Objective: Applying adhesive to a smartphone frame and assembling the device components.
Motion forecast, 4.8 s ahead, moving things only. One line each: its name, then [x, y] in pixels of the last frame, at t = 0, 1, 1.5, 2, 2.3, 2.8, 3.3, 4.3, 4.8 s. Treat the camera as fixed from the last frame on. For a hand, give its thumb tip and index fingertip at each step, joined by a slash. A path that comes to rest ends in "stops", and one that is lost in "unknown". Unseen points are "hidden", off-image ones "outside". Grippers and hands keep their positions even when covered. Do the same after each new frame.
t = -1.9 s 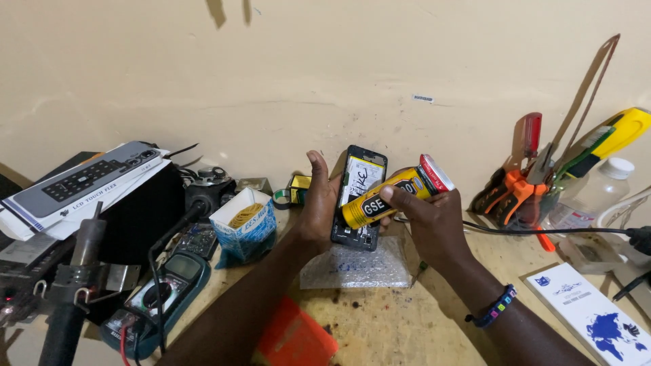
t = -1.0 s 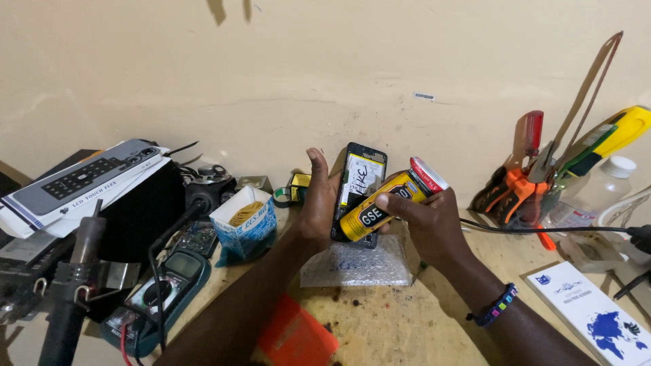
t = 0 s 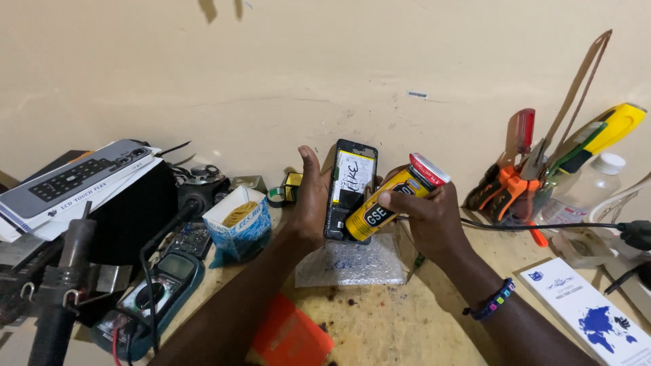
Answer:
yellow glue tube: [395, 199] [395, 200] [409, 198] [416, 196] [416, 197] [422, 190] [427, 184] [437, 174] [439, 170]
left hand: [297, 145]/[366, 159] [298, 145]/[370, 159] [300, 146]/[367, 158] [300, 147]/[369, 162] [300, 148]/[369, 163] [305, 149]/[370, 165] [306, 149]/[369, 166] [314, 150]/[375, 173] [315, 150]/[374, 173]
right hand: [383, 199]/[390, 180] [383, 199]/[387, 181] [396, 195]/[400, 179] [403, 195]/[406, 178] [402, 195]/[404, 177] [409, 187]/[414, 171] [416, 180]/[422, 166] [428, 169]/[435, 161] [433, 164]/[440, 161]

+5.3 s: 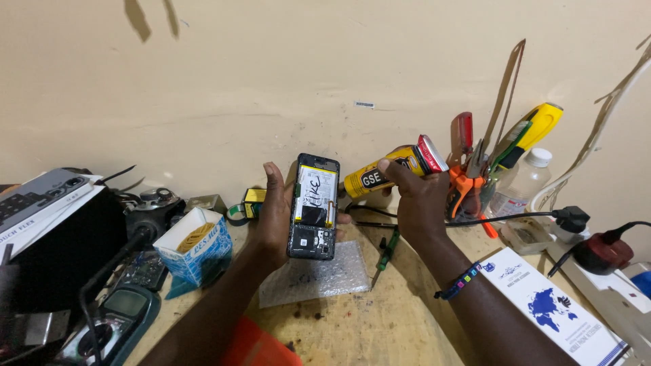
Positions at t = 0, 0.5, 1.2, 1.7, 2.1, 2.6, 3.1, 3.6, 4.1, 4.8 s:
open smartphone with exposed battery: [314, 206] [314, 207] [315, 206] [313, 219] [313, 257] [313, 267] [315, 262] [318, 283] stops
yellow glue tube: [393, 171] [396, 166] [396, 161] [409, 156] [402, 165] [385, 186] [374, 187] [363, 184] [305, 186] [289, 198]
left hand: [265, 163]/[329, 182] [267, 164]/[331, 184] [267, 164]/[331, 184] [281, 161]/[338, 197] [315, 185]/[345, 240] [327, 204]/[316, 248] [333, 221]/[314, 243] [321, 227]/[318, 246] [316, 186]/[313, 170] [313, 185]/[302, 180]
right hand: [388, 168]/[397, 163] [388, 165]/[399, 159] [391, 161]/[404, 154] [408, 143]/[415, 146] [414, 143]/[413, 154] [378, 164]/[388, 172] [379, 159]/[376, 175] [370, 164]/[358, 180] [363, 191]/[368, 211] [379, 240]/[379, 238]

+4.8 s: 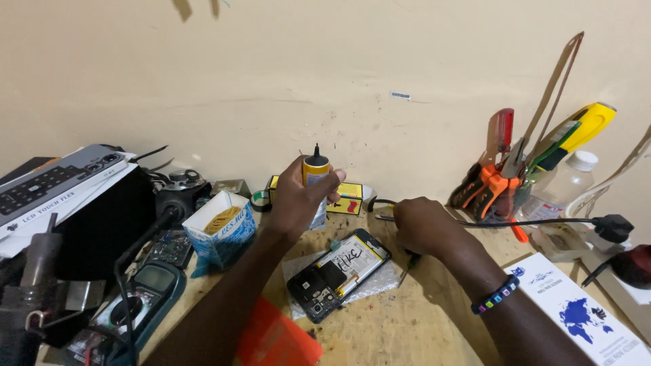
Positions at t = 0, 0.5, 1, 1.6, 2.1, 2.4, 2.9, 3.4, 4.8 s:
yellow glue tube: [316, 187] [316, 190] [328, 190] [327, 191] [328, 192] [329, 192] [330, 192] [329, 192] [334, 194]
small black glue cap: hidden hidden [372, 145] [351, 158] [349, 162] [350, 162] [351, 164] [352, 168] [346, 181]
green screwdriver: [411, 264] [448, 275] [459, 251] stops
left hand: [342, 175]/[329, 170] [343, 177]/[330, 171] [359, 193]/[344, 180] [363, 193]/[345, 184] [365, 190]/[343, 180] [366, 189]/[344, 180] [367, 192]/[346, 183] [360, 192]/[340, 181] [353, 198]/[333, 183]
right hand: [402, 236]/[401, 233] [417, 242]/[411, 241] [370, 140]/[366, 137] [357, 144]/[353, 146] [353, 146]/[348, 148] [353, 148]/[348, 149] [354, 149]/[351, 149] [360, 155]/[357, 152] [343, 162]/[350, 188]

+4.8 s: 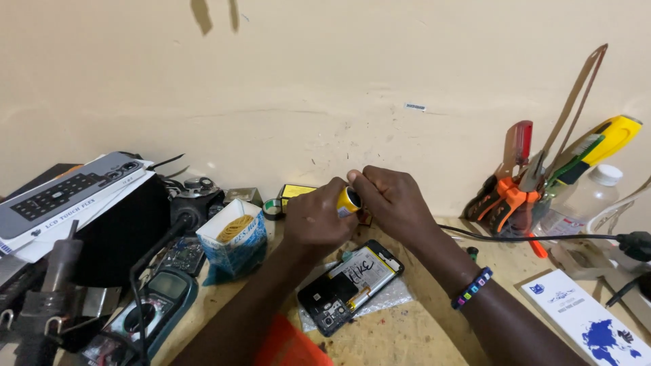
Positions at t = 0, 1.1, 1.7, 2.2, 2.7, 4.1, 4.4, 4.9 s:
yellow glue tube: [343, 205] [343, 200] [413, 167] [420, 156] [412, 151] hidden hidden hidden
yellow glue carton: [295, 194] [295, 194] [341, 207] [338, 184] [333, 179] [309, 176] [314, 177] [298, 181]
left hand: [362, 210]/[342, 194] [351, 214]/[345, 180] [340, 226]/[347, 186] [342, 205]/[336, 171] [345, 202]/[328, 170] [338, 187]/[318, 152] [348, 194]/[326, 158] [342, 189]/[318, 158]
right hand: [352, 174]/[359, 200] [342, 196]/[348, 181] [434, 133]/[436, 138] [467, 126]/[461, 132] [465, 124]/[459, 126] [354, 177]/[349, 160] [362, 174]/[368, 145] [348, 169]/[337, 147]

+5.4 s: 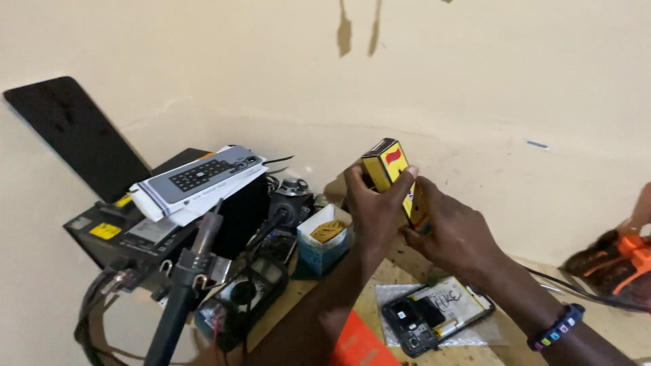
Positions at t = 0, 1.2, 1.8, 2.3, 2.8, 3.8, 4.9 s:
open smartphone with exposed battery: [437, 314] [437, 314] [437, 314] [437, 314] [437, 314] [437, 314] [427, 329]
yellow glue carton: [395, 180] [163, 144] [202, 170] stops
gray phone back cover: [203, 173] [203, 173] [182, 173] [186, 171] [345, 157] [442, 226] [446, 308]
left hand: [415, 163]/[379, 167] [343, 196]/[346, 201] [369, 192]/[370, 191] [381, 196]/[382, 188] [353, 177]/[361, 187] [410, 214]/[411, 204] [417, 207]/[417, 200]
right hand: [401, 234]/[417, 173] [224, 145]/[196, 139] [226, 187]/[191, 158] [223, 184]/[200, 151] [373, 184]/[352, 137] [453, 235]/[450, 196] [445, 353]/[412, 286]

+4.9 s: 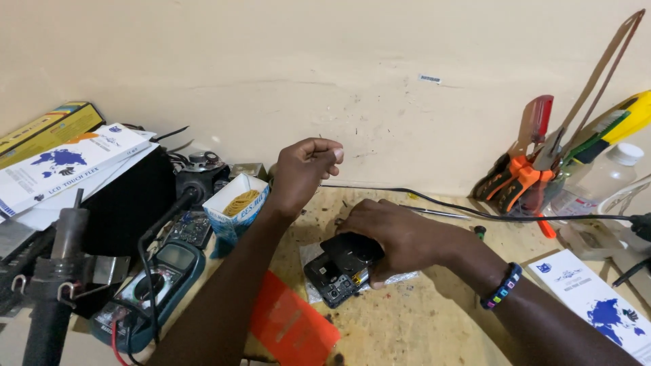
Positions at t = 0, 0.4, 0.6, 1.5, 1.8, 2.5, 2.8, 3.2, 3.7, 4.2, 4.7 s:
open smartphone with exposed battery: [347, 272] [353, 238] [357, 216] [388, 193] [380, 191] [368, 191] [366, 191] [369, 192] [373, 190] [371, 187] [366, 182]
gray phone back cover: [354, 249] [363, 218] [378, 200] [413, 185] [408, 185] [398, 172] [393, 187] [390, 182] [397, 187] [392, 181] [373, 177]
bubble wrap pouch: [356, 274] [358, 250] [358, 239] [371, 254] stops
left hand: [338, 154]/[340, 147] [335, 150]/[340, 148] [335, 150]/[344, 155] [371, 197]/[369, 177] [387, 186]/[374, 161] [372, 200]/[361, 144] [376, 198]/[358, 136] [381, 194]/[356, 127] [382, 196]/[358, 117] [376, 192]/[352, 121] [370, 193]/[349, 120]
right hand: [368, 292]/[338, 234] [367, 266]/[351, 204] [369, 249]/[359, 191] [378, 205]/[379, 175] [365, 205]/[371, 170] [381, 179]/[387, 158] [374, 185]/[375, 146] [376, 184]/[374, 143] [383, 181]/[379, 140] [381, 185]/[376, 145] [369, 193]/[369, 149]

